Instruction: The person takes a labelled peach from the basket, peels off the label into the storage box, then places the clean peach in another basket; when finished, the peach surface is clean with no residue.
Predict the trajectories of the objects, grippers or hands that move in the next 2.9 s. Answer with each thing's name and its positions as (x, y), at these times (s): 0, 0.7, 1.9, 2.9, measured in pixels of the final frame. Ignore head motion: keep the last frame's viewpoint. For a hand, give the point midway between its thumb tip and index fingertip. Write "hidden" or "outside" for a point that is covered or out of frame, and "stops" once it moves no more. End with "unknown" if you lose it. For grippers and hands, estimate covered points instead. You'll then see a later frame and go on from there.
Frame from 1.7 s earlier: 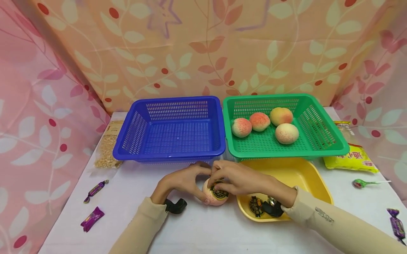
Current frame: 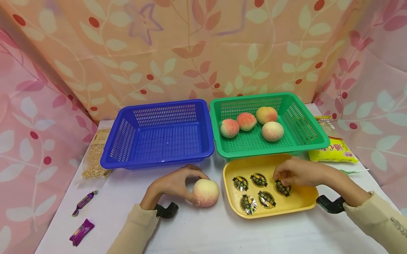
pale yellow-pink peach: (205, 193) (231, 161) (254, 131) (254, 137)
left hand: (203, 195) (228, 162) (254, 131) (253, 132)
right hand: (278, 185) (296, 142) unknown

